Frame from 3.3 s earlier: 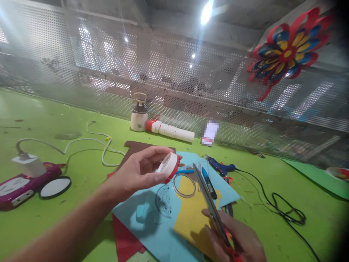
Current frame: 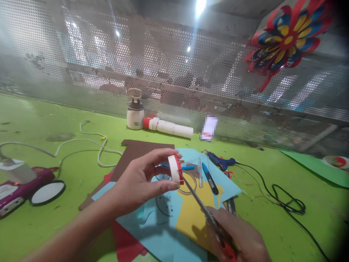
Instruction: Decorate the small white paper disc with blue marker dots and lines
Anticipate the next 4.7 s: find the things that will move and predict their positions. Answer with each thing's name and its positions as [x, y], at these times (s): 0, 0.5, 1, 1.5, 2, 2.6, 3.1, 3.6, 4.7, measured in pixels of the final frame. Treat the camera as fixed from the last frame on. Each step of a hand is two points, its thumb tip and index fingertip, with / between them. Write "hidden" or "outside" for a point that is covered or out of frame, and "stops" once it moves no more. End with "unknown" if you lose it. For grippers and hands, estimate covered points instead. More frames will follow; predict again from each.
large scissors with red and yellow handles: [215, 226] [215, 225] [216, 225] [215, 225] [215, 222] [217, 222] [218, 223] [218, 223] [227, 208]
left hand: [179, 186]/[178, 155] [178, 185]/[177, 155] [178, 184]/[177, 154] [178, 185]/[178, 156] [182, 185]/[180, 157] [182, 184]/[181, 157] [183, 184]/[181, 155] [181, 184]/[180, 155] [180, 175]/[176, 155]
right hand: [213, 230]/[203, 214] [212, 231]/[203, 213] [215, 227]/[204, 215] [218, 230]/[205, 212] [218, 230]/[206, 210] [217, 229]/[205, 209] [218, 230]/[207, 211] [219, 232]/[207, 212] [217, 212]/[210, 200]

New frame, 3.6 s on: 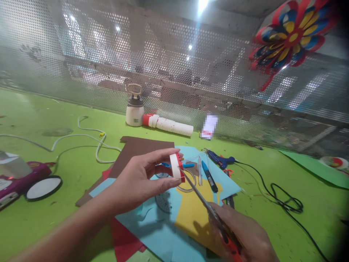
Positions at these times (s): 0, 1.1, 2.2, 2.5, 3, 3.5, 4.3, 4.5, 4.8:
white paper ring with red fringe: [177, 167] [172, 164] [202, 214] [202, 213] [201, 213] [199, 206] [197, 211] stops
large scissors with red and yellow handles: [218, 221] [226, 206] [237, 208] [236, 207] [235, 210] [238, 206] [236, 207] [234, 204] [234, 198]
left hand: [182, 181]/[180, 152] [180, 172]/[176, 151] [210, 228]/[209, 202] [209, 227]/[210, 205] [205, 225]/[208, 202] [206, 219]/[204, 194] [201, 220]/[206, 198] [202, 219]/[205, 197] [203, 224]/[206, 203]
right hand: [219, 229]/[207, 209] [217, 209]/[210, 197] [216, 219]/[216, 193] [216, 218]/[216, 190] [215, 222]/[218, 198] [218, 218]/[220, 199] [214, 220]/[217, 197] [216, 220]/[217, 200] [219, 218]/[214, 196]

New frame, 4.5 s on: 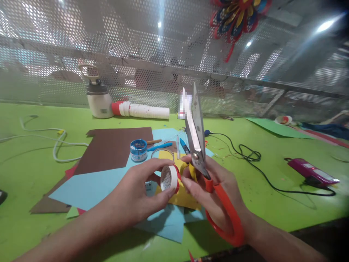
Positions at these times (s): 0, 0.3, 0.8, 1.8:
white paper ring with red fringe: [170, 179] [171, 181] [173, 186] [170, 180]
large scissors with red and yellow handles: [199, 163] [199, 158] [197, 159] [219, 143]
left hand: [174, 184]/[178, 165] [175, 188]/[179, 170] [176, 195]/[181, 175] [174, 187]/[176, 165]
right hand: [185, 181]/[184, 163] [187, 178]/[183, 161] [188, 180]/[183, 165] [205, 155]/[203, 142]

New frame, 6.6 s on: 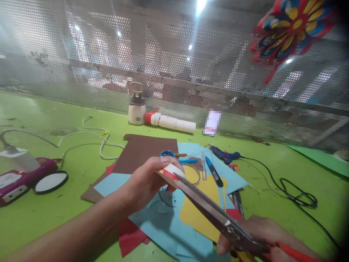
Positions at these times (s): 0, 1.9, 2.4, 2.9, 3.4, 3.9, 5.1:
white paper ring with red fringe: [173, 172] [172, 172] [172, 170] [177, 161] [182, 163] [171, 154] [173, 152]
large scissors with red and yellow handles: hidden hidden hidden hidden [232, 206] [218, 206] [222, 199]
left hand: [171, 158]/[180, 179] [172, 159]/[180, 177] [172, 155]/[177, 177] [172, 152]/[189, 158] [190, 179]/[184, 149] [180, 166]/[172, 144] [168, 144]/[174, 136]

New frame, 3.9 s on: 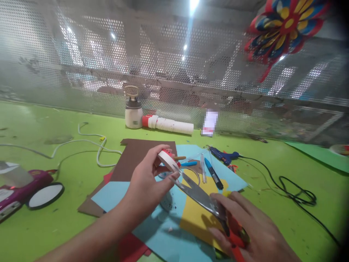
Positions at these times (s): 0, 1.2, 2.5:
large scissors with red and yellow handles: [219, 211] [223, 205] [225, 193]
left hand: [179, 173]/[170, 150] [165, 151]/[171, 142] [168, 155]/[170, 152]
right hand: [214, 225]/[212, 199] [220, 217]/[217, 194] [239, 199]/[224, 180]

